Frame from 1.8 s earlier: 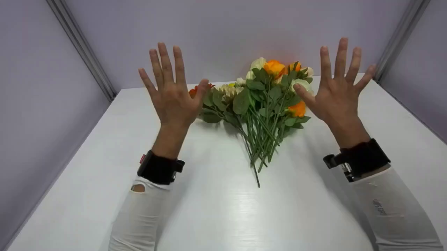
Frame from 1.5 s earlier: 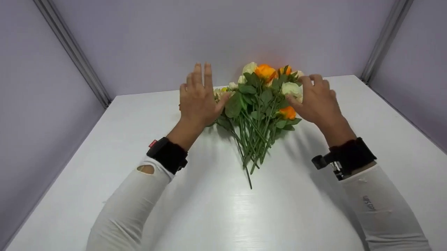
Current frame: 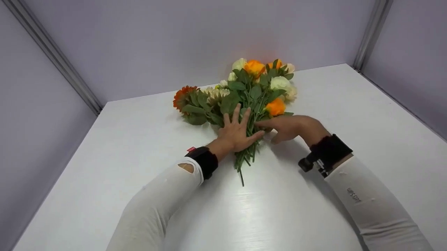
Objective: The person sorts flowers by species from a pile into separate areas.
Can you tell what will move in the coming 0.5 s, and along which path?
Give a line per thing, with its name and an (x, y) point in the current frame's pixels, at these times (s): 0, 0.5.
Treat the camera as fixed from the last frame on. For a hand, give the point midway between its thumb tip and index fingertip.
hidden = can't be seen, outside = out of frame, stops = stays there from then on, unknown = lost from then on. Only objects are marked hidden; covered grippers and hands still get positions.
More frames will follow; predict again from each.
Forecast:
right hand: (264, 132) (271, 123)

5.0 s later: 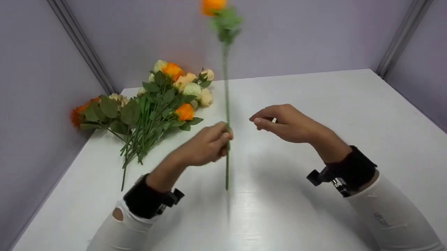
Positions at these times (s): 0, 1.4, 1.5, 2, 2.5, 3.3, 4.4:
long-stemmed orange rose: (226, 87) (361, 88) (359, 93) (347, 114) stops
yellow tulip: hidden hidden hidden hidden hidden (140, 113) (265, 88)
right hand: (255, 121) (355, 115) (355, 120) (351, 131) (347, 116) (323, 100) (258, 123)

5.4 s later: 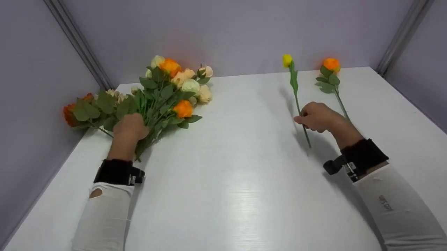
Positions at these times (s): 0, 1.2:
long-stemmed orange rose: (346, 114) (354, 110)
yellow tulip: (297, 100) (287, 118)
pink tulip: (142, 115) (136, 87)
left hand: (148, 127) (139, 89)
right hand: (297, 121) (348, 126)

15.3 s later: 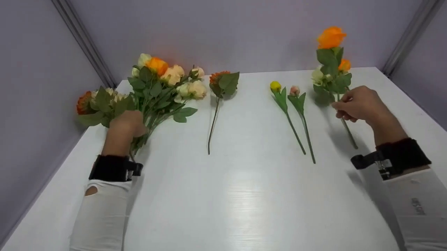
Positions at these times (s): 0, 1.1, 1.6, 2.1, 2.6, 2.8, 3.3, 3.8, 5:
short-stemmed orange rose: (335, 75) (346, 100) stops
orange rose: (144, 105) (144, 105) (143, 100) (155, 107) (143, 88) (151, 79) (214, 81) (214, 90) (345, 80)
right hand: (332, 107) (347, 124) (340, 115) (335, 116) (329, 112) (315, 111) (249, 157) (251, 166) (346, 117)

